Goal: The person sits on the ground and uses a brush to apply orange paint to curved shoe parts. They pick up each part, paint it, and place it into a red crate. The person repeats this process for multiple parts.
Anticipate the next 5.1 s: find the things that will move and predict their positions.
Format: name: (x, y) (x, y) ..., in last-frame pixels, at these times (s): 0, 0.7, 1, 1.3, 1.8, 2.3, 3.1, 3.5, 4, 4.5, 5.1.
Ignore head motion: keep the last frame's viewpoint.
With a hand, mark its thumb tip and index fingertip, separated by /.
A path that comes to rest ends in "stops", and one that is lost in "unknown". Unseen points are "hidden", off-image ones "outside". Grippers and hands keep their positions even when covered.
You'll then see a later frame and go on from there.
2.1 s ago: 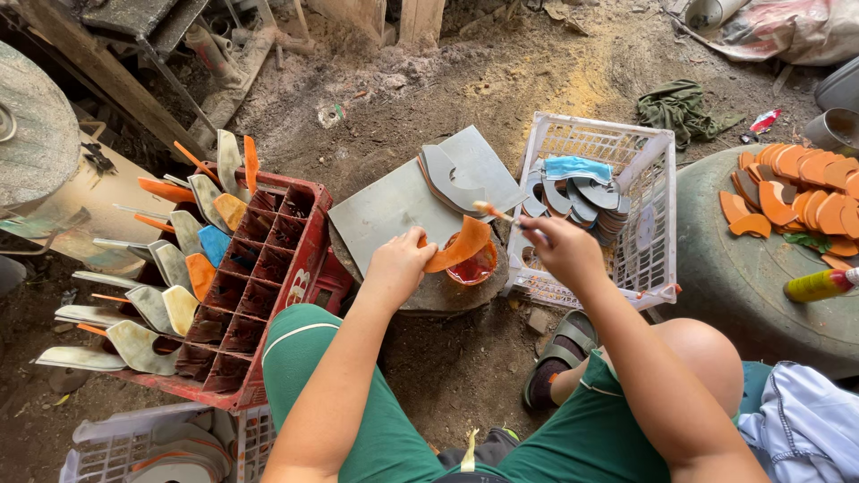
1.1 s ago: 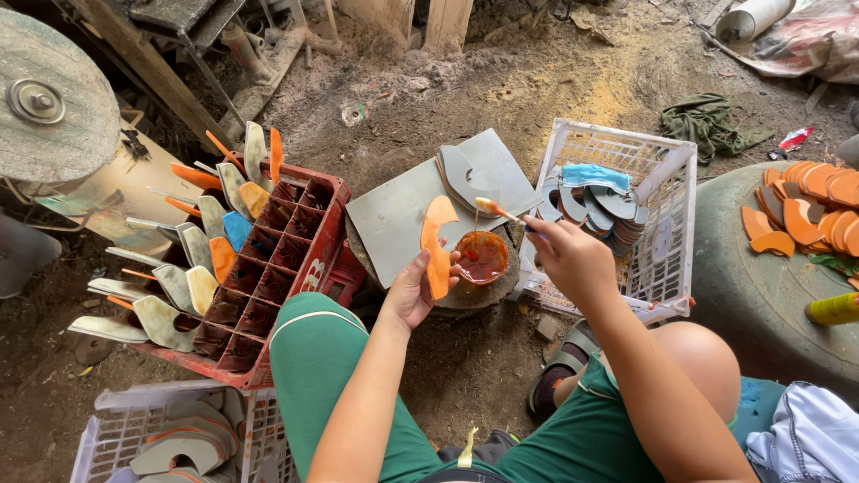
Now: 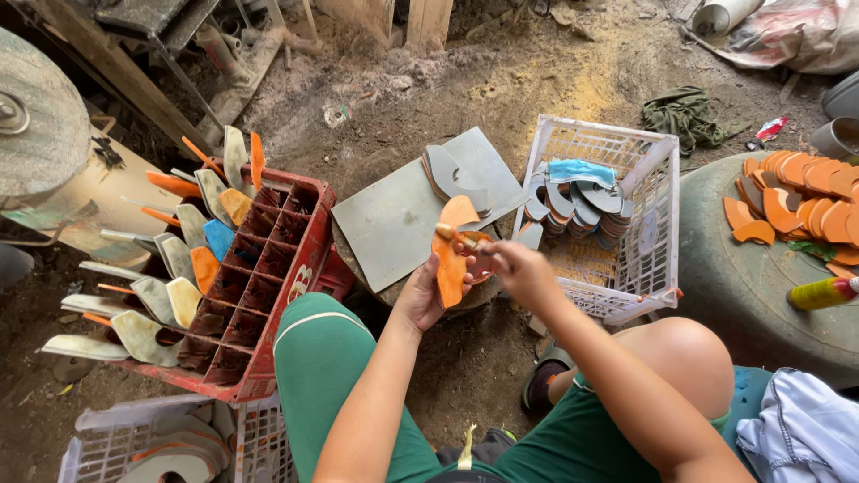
blue-handled paintbrush: (470, 243) (482, 256) (503, 226) (491, 233) (510, 216) (489, 232) (519, 218) (525, 210) (515, 214) (485, 243) (476, 253)
right hand: (494, 254)/(489, 241) (501, 267)/(503, 260) (518, 242)/(518, 232) (502, 247)/(501, 231) (511, 237)/(514, 224) (501, 243)/(500, 225) (532, 233)/(528, 220) (533, 225)/(532, 214) (532, 229)/(528, 212) (514, 250)/(504, 240) (509, 251)/(495, 241)

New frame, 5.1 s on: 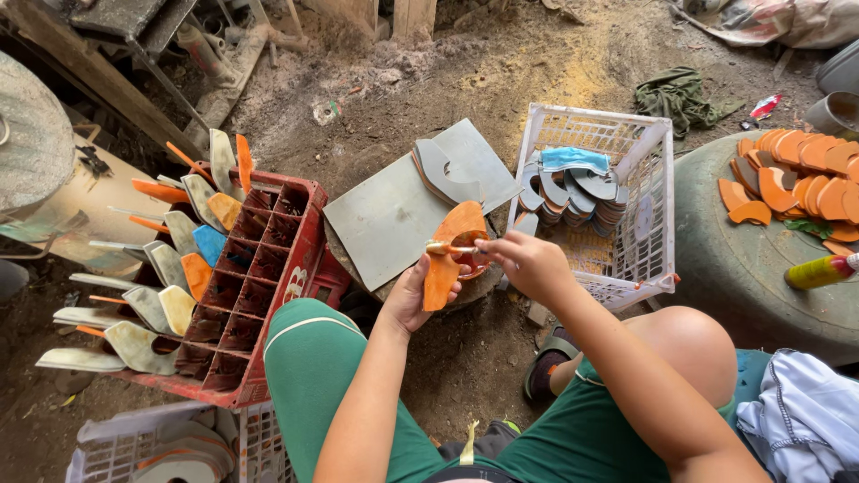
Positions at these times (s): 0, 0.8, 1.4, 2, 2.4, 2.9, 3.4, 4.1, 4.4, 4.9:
orange curved shoe part: (444, 254) (422, 244) (439, 247) (440, 245) (435, 246) (394, 255) (359, 273) (415, 255) (442, 249) (435, 254)
blue-handled paintbrush: (466, 250) (492, 227) (461, 251) (492, 222) (487, 222) (481, 248) (481, 247) (498, 228) (489, 237) (493, 236)
left hand: (421, 253)/(455, 254) (402, 247)/(435, 243) (414, 249)/(446, 250) (420, 251)/(451, 245) (414, 251)/(449, 245) (363, 267)/(410, 250) (322, 294)/(383, 264) (400, 268)/(429, 251) (429, 264)/(456, 246) (422, 267)/(449, 251)
right hand: (498, 247)/(484, 237) (513, 244)/(507, 226) (487, 256)/(481, 247) (505, 235)/(502, 225) (502, 233)/(502, 219) (497, 250)/(500, 248) (495, 242)/(500, 242) (517, 248)/(522, 238) (502, 257)/(512, 249) (506, 258)/(517, 253)

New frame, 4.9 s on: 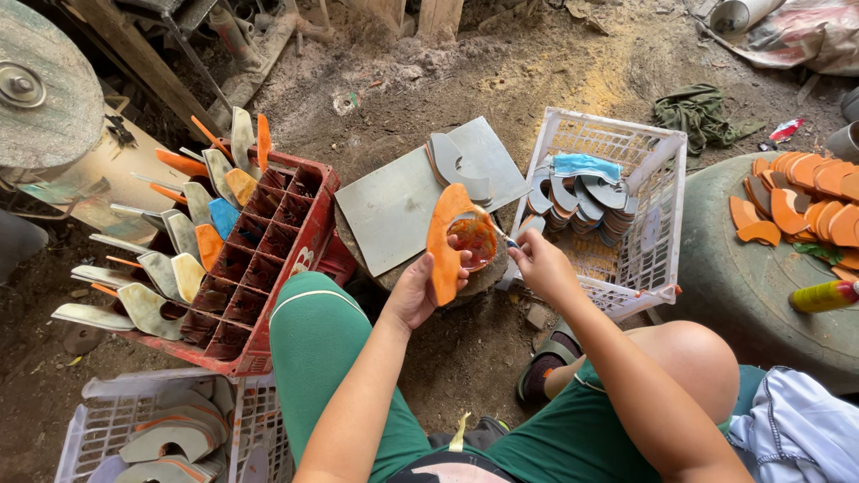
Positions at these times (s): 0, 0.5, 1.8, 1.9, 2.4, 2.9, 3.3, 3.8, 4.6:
orange curved shoe part: (440, 241) (421, 233) (111, 230) (109, 227) (154, 253) (166, 273) (160, 279) (151, 286) (148, 288)
blue-handled paintbrush: (499, 232) (488, 249) (533, 215) stops
left hand: (426, 252)/(454, 240) (409, 243)/(436, 239) (132, 281)/(126, 272) (132, 290)/(130, 282) (143, 295)/(149, 286) (164, 310)/(171, 299) (163, 314)/(169, 295) (168, 332)/(173, 317) (193, 304)/(184, 285)
right hand: (510, 253)/(521, 249) (499, 253)/(508, 246) (113, 210)/(122, 200) (92, 216)/(107, 209) (106, 243)/(127, 239) (139, 268)/(149, 261) (141, 265)/(150, 263) (149, 271)/(159, 265) (298, 158)/(302, 151)

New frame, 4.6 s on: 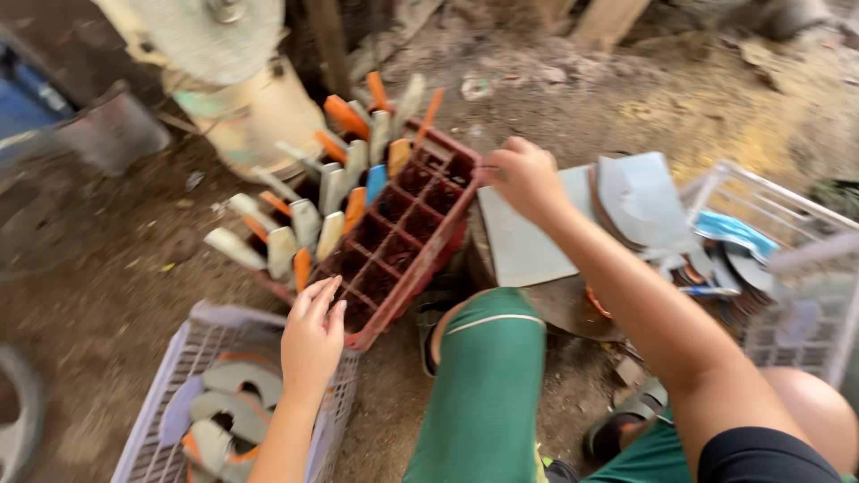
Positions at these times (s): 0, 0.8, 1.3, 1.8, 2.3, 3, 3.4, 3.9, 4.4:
gray curved shoe part: hidden (612, 188) (551, 214) (513, 197) (569, 180) (616, 184) (705, 236) (671, 234) (653, 232)
gray curved shoe part with dark smudges: hidden hidden (561, 222) (570, 196) (553, 199) stops
left hand: (344, 302)/(339, 278) (578, 221)/(582, 215) (549, 207)/(554, 225) (525, 204)/(523, 209) (547, 188)/(564, 197) (612, 213)/(608, 196) (682, 266)/(717, 244) (642, 278)/(652, 229) (612, 276)/(624, 242)
right hand: (482, 178)/(488, 170) (615, 212)/(622, 217) (577, 218)/(562, 223) (554, 221)/(570, 222) (579, 216)/(588, 213) (659, 224)/(651, 218) (742, 199)/(702, 201) (708, 184)/(686, 199) (687, 182)/(666, 194)

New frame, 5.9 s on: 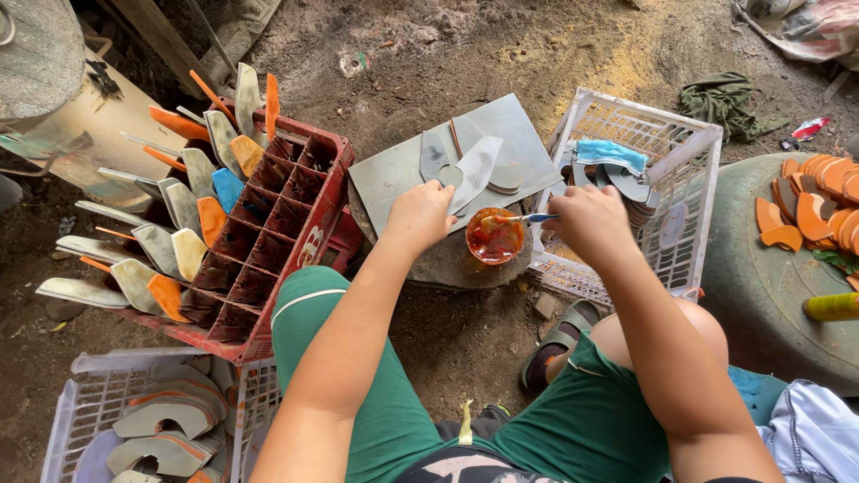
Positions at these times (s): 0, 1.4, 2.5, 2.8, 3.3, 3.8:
blue-handled paintbrush: (529, 219) (559, 230) (567, 211) (571, 209) (539, 209) (515, 232)
gray curved shoe part: (474, 172) (465, 193) (464, 192) (466, 193) (486, 203) (485, 204)
left hand: (454, 222)/(447, 201) (450, 245)/(444, 208) (446, 242)/(445, 206) (446, 242)/(450, 208) (452, 244)/(466, 218) (451, 245)/(467, 218)
right hand: (543, 229)/(557, 219) (581, 233)/(579, 225) (587, 230)/(586, 216) (579, 233)/(581, 222) (546, 230)/(542, 221) (533, 243)/(529, 230)

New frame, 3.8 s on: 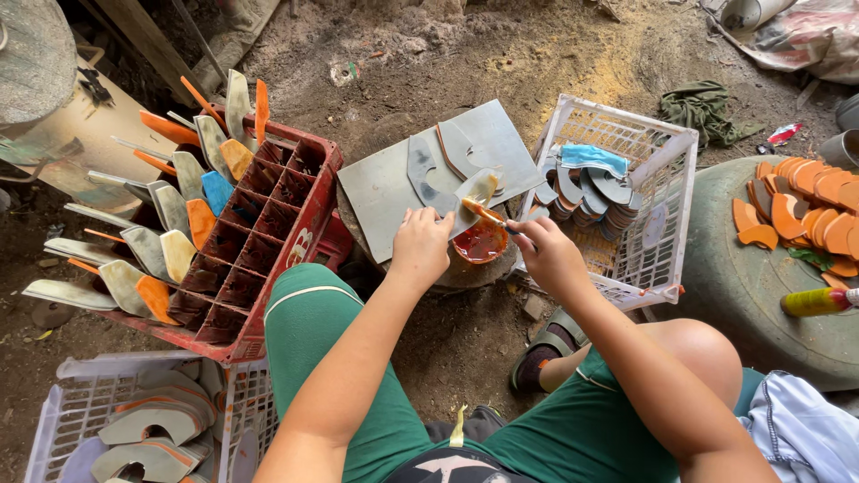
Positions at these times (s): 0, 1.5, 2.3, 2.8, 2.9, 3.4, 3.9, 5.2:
blue-handled paintbrush: (499, 223) (540, 195) (524, 226) (524, 196) (514, 198) (532, 193) (534, 192) (502, 220)
left hand: (439, 240)/(453, 214) (447, 249)/(457, 221) (439, 247)/(448, 218) (447, 240)/(462, 213) (446, 238)/(461, 212) (447, 241)/(460, 216) (455, 248)/(459, 219) (473, 241)/(477, 216)
right hand: (517, 236)/(514, 225) (545, 209)/(547, 197) (543, 231)/(535, 240) (533, 215)/(533, 205) (527, 222)/(527, 211) (542, 215)/(543, 203) (546, 211)/(545, 197) (520, 231)/(506, 227)

